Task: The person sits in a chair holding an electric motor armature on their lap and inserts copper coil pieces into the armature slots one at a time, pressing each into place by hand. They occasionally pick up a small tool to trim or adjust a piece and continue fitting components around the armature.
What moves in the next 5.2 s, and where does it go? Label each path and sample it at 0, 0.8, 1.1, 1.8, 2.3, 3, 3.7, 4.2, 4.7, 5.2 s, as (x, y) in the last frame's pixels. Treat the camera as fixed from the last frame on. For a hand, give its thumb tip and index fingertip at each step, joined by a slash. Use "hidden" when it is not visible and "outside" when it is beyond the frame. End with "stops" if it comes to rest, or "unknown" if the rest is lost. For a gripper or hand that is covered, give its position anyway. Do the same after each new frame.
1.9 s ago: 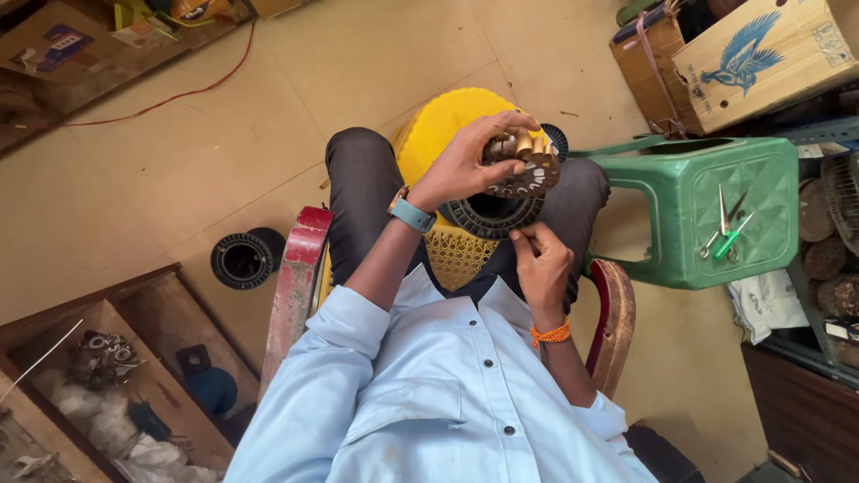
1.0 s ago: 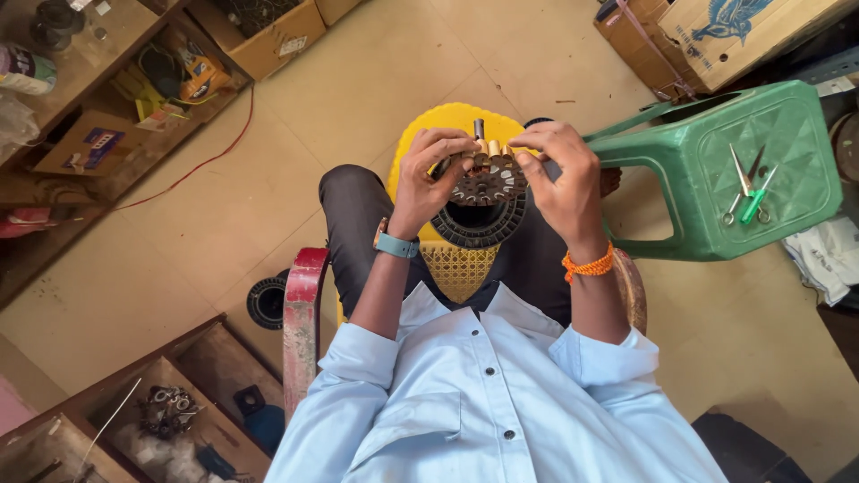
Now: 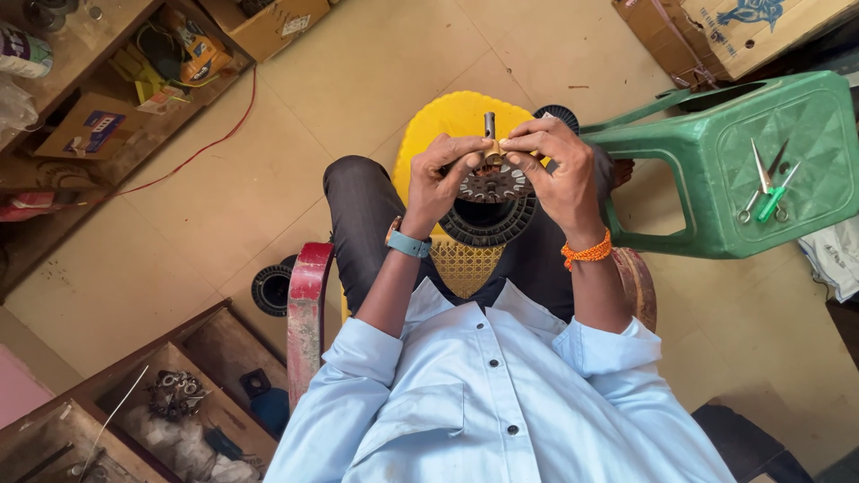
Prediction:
thin copper wire: hidden hidden hidden hidden hidden (534, 164) (532, 170) (521, 180) (527, 181) (531, 182)
left hand: (484, 155)/(489, 138) (485, 170)/(486, 143) (479, 172)/(489, 139) (481, 171)/(488, 147) (482, 173)/(481, 132) (487, 166)/(501, 140) (471, 164)/(485, 148) (487, 172)/(479, 148) (477, 161)/(469, 124) (485, 155)/(480, 138)
right hand: (505, 156)/(508, 143) (502, 158)/(509, 141) (507, 162)/(514, 138) (507, 162)/(514, 138) (511, 163)/(523, 134) (547, 171)/(544, 166) (548, 169)/(543, 166) (533, 182)/(528, 179) (542, 185)/(536, 181) (546, 186)/(539, 182)

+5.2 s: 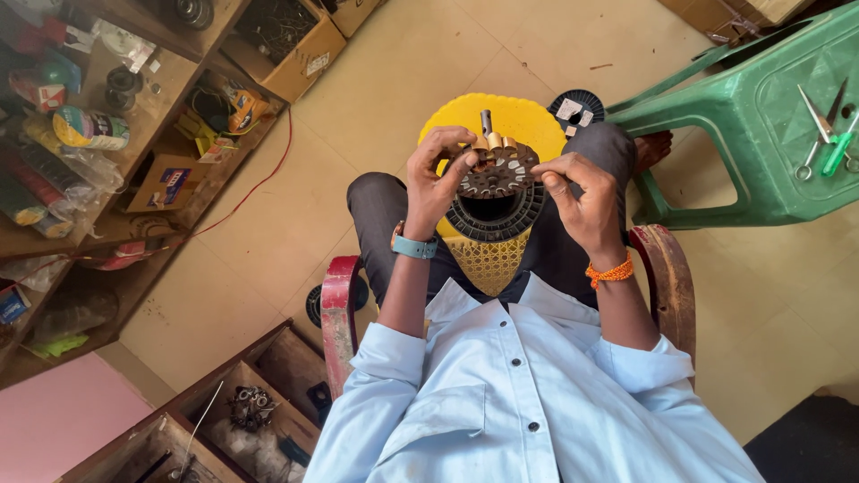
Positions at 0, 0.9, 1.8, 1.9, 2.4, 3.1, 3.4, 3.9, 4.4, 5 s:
large black plastic spool: (494, 200) (494, 200) (494, 200) (494, 200) (494, 200) (483, 189) (477, 181) stops
thin copper wire: (529, 172) (537, 149) (540, 163) (536, 167) (517, 187) (494, 212) (517, 202) (536, 141) hidden hidden
left hand: (479, 153)/(472, 137) (473, 156)/(465, 122) (460, 171)/(444, 135) (467, 181)/(454, 148) (452, 168)/(443, 152) (446, 166)/(445, 147) (506, 206)/(479, 173) (483, 180)/(490, 165) (507, 183)/(492, 162) (523, 182)/(488, 144)
right hand: (542, 173)/(539, 170) (554, 152)/(549, 150) (552, 166)/(548, 161) (551, 164)/(551, 146) (540, 229)/(546, 201) (510, 217)/(502, 212) (531, 201)/(527, 197) (550, 130)/(544, 138) (518, 131)/(517, 133) (544, 149)/(547, 149)

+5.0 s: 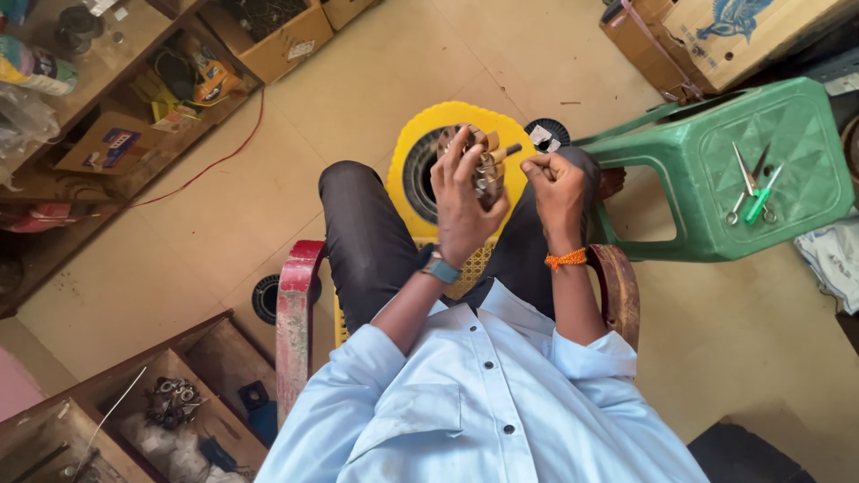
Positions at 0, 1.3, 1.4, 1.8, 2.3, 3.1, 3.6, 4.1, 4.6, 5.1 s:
slotted motor armature with shaft: (479, 164) (451, 190) (449, 192) (451, 192) (448, 190) (441, 192) (438, 192) (448, 193) stops
thin copper wire: hidden hidden hidden hidden hidden hidden hidden hidden (449, 157) (455, 225)
left hand: (501, 187)/(476, 141) (444, 212)/(450, 185) (458, 220)/(449, 186) (450, 211)/(431, 177) (455, 209)/(441, 181) (441, 177)/(433, 106) (446, 203)/(441, 143) (455, 212)/(453, 182) (433, 173)/(421, 159) (446, 189)/(445, 165)
right hand: (521, 160)/(524, 161) (506, 242)/(504, 241) (507, 249)/(504, 243) (519, 222)/(519, 218) (456, 149)/(458, 149) (471, 224)/(480, 227) (499, 236)/(499, 241) (494, 183)/(497, 175) (443, 138)/(443, 134) (462, 234)/(468, 236)

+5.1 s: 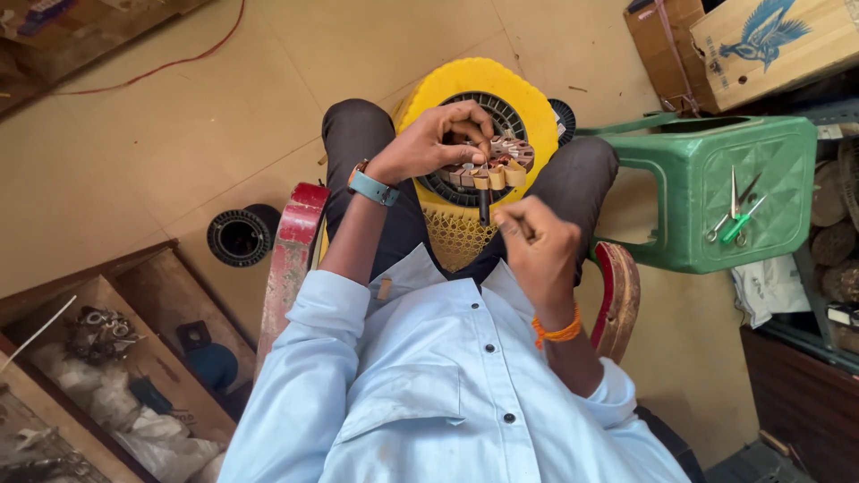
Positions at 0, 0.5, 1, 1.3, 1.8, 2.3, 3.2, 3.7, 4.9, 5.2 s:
thin copper wire: (491, 201) hidden hidden hidden (506, 141) (488, 127) (492, 206) hidden hidden hidden
left hand: (488, 160)/(492, 133) (504, 207)/(510, 146) (474, 182)/(502, 144) (480, 183)/(506, 152) (481, 176)/(498, 162) (492, 194)/(486, 144) (480, 156)/(497, 127) (494, 199)/(500, 148) (467, 184)/(473, 156) (453, 175)/(462, 154)
right hand: (500, 212)/(505, 216) (508, 218)/(504, 221) (541, 171)/(547, 165) (519, 155)/(519, 143) (520, 141)/(517, 136) (488, 104)/(481, 97) (502, 218)/(505, 217) (520, 223)/(516, 223) (495, 253)/(494, 244) (538, 209)/(534, 204)

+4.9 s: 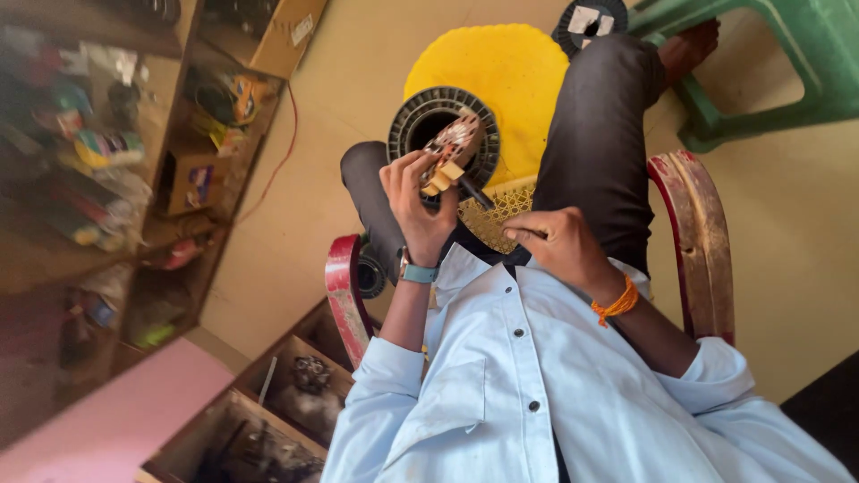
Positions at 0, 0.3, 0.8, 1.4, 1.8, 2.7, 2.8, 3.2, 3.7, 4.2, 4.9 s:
thin copper wire: hidden hidden hidden (408, 117) (423, 142) (460, 204) (464, 204) hidden hidden hidden hidden
left hand: (447, 182)/(433, 157) (436, 177)/(428, 158) (443, 179)/(430, 159) (404, 141)/(390, 128) (437, 148)/(404, 85) (424, 154)/(397, 95) (426, 152)/(398, 94) (426, 168)/(424, 128) (460, 181)/(452, 149) (466, 188)/(426, 145) (443, 185)/(440, 154)
right hand: (508, 231)/(505, 222) (513, 177)/(512, 172) (443, 132)/(442, 124) (416, 108)/(414, 103) (444, 164)/(450, 159) (473, 210)/(478, 210) (481, 207)/(486, 209) (503, 205)/(504, 203) (510, 190)/(512, 187) (508, 185)/(512, 187) (543, 170)/(540, 163)

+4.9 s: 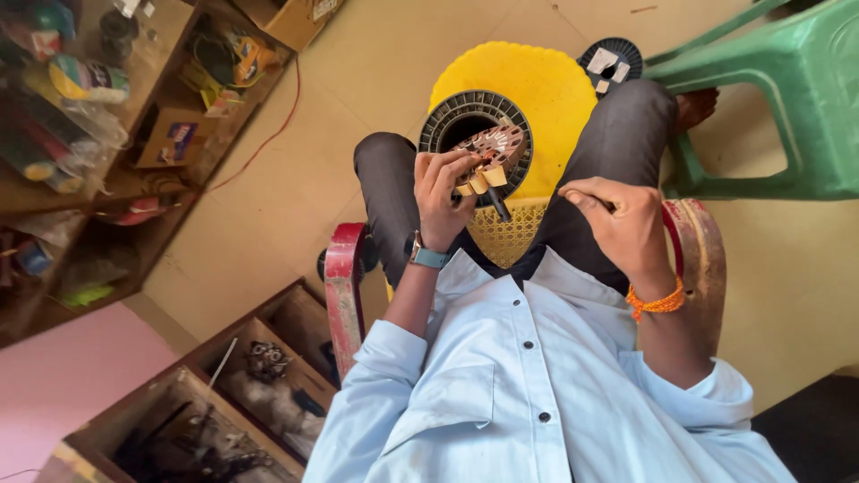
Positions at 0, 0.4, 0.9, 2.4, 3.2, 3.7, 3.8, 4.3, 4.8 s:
left hand: (464, 189)/(472, 158) (473, 177)/(474, 157) (472, 177)/(472, 160) (467, 172)/(457, 166) (472, 174)/(455, 164) (473, 173)/(464, 163) (475, 171)/(467, 163) (475, 183)/(462, 162) (455, 134)/(431, 101)
right hand: (572, 192)/(570, 186) (521, 124)/(517, 117) (475, 113)/(475, 109) (588, 182)/(559, 160) (546, 185)/(541, 176) (515, 178)/(506, 170) (508, 160)/(501, 156) (471, 123)/(471, 119) (479, 102)/(479, 97)

